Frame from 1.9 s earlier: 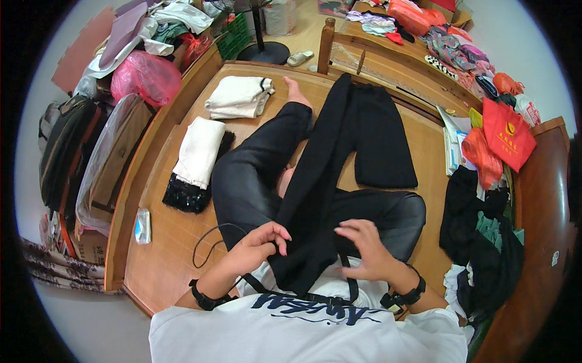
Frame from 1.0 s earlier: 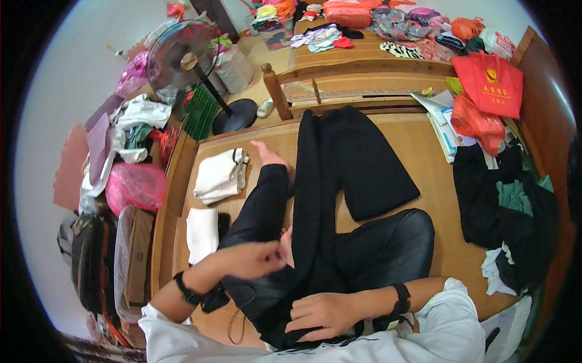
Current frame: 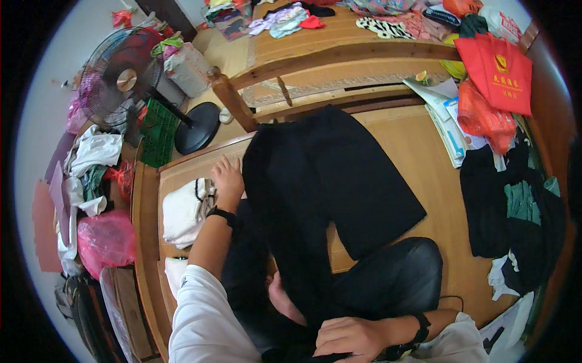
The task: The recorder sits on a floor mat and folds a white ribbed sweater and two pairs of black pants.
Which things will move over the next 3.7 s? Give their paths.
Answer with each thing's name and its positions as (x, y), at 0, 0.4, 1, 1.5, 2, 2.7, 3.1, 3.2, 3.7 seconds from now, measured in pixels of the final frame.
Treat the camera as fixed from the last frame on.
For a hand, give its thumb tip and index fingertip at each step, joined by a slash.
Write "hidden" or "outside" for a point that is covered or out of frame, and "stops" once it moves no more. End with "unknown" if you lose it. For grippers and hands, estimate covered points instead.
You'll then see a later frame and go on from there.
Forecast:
plain black pants: (311, 200) (313, 212) (311, 251) (301, 239) (310, 210) (308, 207) (264, 260) (242, 285) (288, 228)
left hand: (240, 173)/(237, 160) (284, 211)/(284, 198) (303, 282)/(325, 274) (266, 289)/(270, 282) (272, 205)/(255, 192) (277, 177)/(270, 162) outside/(250, 349) outside (244, 236)/(235, 221)
right hand: outside/(323, 354) outside outside outside outside/(344, 361) (353, 349)/(338, 338) outside outside (283, 230)/(292, 224)

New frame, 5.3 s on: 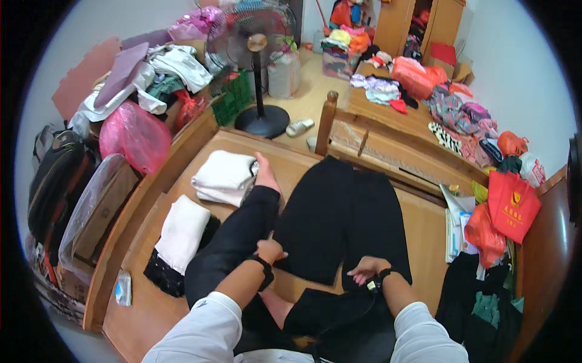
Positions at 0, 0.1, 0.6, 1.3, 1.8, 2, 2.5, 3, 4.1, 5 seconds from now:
plain black pants: (344, 225) (339, 225) (336, 237) (342, 239) (339, 241) (340, 235) (361, 244) (377, 241) (380, 243) (370, 241)
left hand: (287, 253)/(273, 247) (282, 258)/(270, 255) (280, 280)/(272, 274) (318, 289)/(320, 274) (315, 298)/(317, 287) (318, 300)/(319, 291) (364, 299)/(362, 292) (397, 293)/(401, 284) (369, 254)/(369, 269) (358, 276)/(346, 267)
right hand: (348, 273)/(354, 278) (344, 274)/(348, 279) (342, 286)/(347, 289) (335, 210)/(341, 219) (315, 181)/(319, 178) (335, 174)/(339, 168) (382, 210)/(385, 208) (387, 269)/(381, 268) (426, 249)/(421, 250) (410, 285)/(407, 283)

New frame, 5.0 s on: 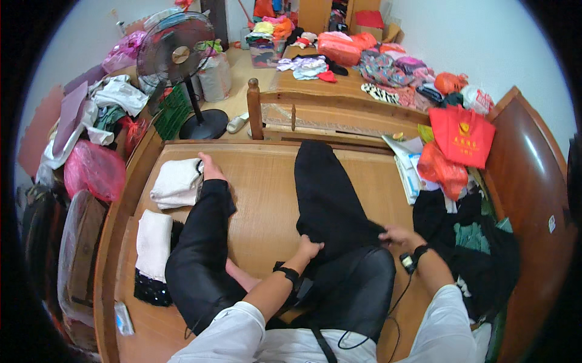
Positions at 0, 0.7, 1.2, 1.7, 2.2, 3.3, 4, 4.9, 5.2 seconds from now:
plain black pants: (333, 204) (332, 211) (341, 210) (332, 191) (311, 314) (312, 164) (303, 217) (332, 201) (320, 213)
left hand: (331, 240)/(318, 235) (286, 218)/(276, 204) (290, 217)/(281, 202) (300, 205)/(279, 182) outside/(298, 331) (286, 181)/(296, 155) (287, 219)/(273, 204) (306, 213)/(284, 203) (272, 220)/(262, 222)
right hand: (386, 237)/(383, 236) (339, 173)/(347, 175) (346, 164)/(353, 166) (349, 181)/(348, 165) (363, 359)/(342, 332) (342, 185)/(350, 150) (320, 209)/(320, 193) (330, 200)/(334, 167) (300, 234)/(295, 207)

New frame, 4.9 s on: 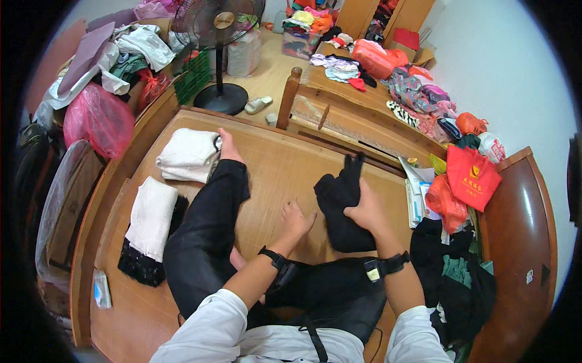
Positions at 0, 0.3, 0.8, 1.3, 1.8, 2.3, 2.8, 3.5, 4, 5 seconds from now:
plain black pants: (344, 209) (323, 217) (316, 228) (295, 219) (303, 225) (314, 191) (204, 77) (185, 150) (181, 159) (181, 159)
left hand: (312, 215)/(292, 200) (274, 213)/(262, 212) (293, 207)/(281, 205) (258, 203)/(243, 200) (287, 224)/(280, 228) (305, 197)/(298, 190) (180, 90)/(191, 91) (186, 168)/(177, 180) (198, 140)/(192, 123) (187, 164)/(186, 149)
right hand: (346, 209)/(356, 178) (303, 234)/(303, 206) (343, 206)/(352, 205) (326, 207)/(326, 200) (326, 217)/(325, 214) (363, 194)/(348, 192) (367, 215)/(361, 218) (366, 224)/(359, 227) (368, 224)/(361, 226) (349, 216)/(341, 218)

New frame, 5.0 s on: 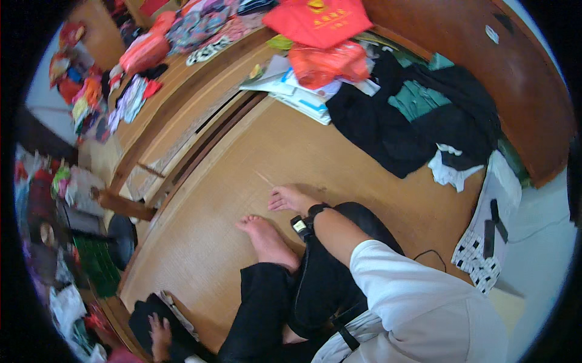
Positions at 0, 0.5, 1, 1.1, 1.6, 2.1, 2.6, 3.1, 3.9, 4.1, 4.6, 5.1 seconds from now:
black pants with white drawstring: (377, 127) (377, 127) (377, 127) (378, 129) (386, 121) (352, 301) (322, 351) (335, 330) outside outside outside outside
left hand: (166, 323)/(153, 315) outside outside/(218, 362) outside/(219, 362) outside/(222, 360) outside/(225, 360) (239, 362)/(226, 359) (288, 352)/(255, 340) outside outside unknown
right hand: (271, 189)/(270, 196) (257, 194)/(254, 201) (335, 128)/(345, 118) (348, 131)/(356, 120) (342, 130)/(338, 113) outside/(303, 360) (339, 280)/(283, 260) (302, 342)/(265, 322) (381, 109)/(377, 105) (429, 88)/(425, 81) (507, 74)/(507, 63) (482, 118)/(461, 96)

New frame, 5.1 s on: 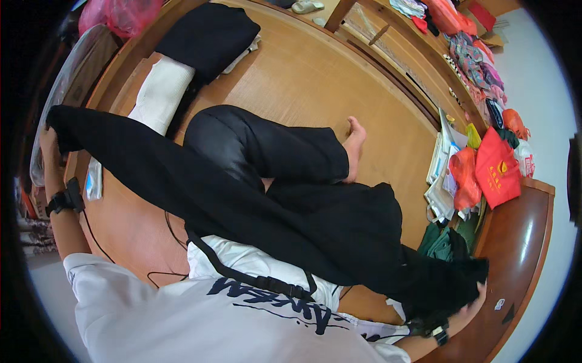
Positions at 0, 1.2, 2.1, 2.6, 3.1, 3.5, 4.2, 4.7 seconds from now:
black pants with white drawstring: (300, 231) (326, 220) (295, 199) (287, 205) (279, 191) (277, 190) (361, 146) (342, 173)
left hand: (50, 118)/(50, 113) (184, 128)/(192, 107) (264, 181)/(291, 163) (249, 173)/(280, 161) (305, 169)/(287, 124) (279, 160)/(287, 141) outside (330, 6)/(341, 8)
right hand: (470, 282)/(475, 267) (401, 257)/(395, 244) (366, 182)/(386, 161) (346, 181)/(354, 173) (320, 167)/(323, 169) (309, 213)/(309, 196) (490, 161)/(489, 171) (456, 171)/(455, 184)

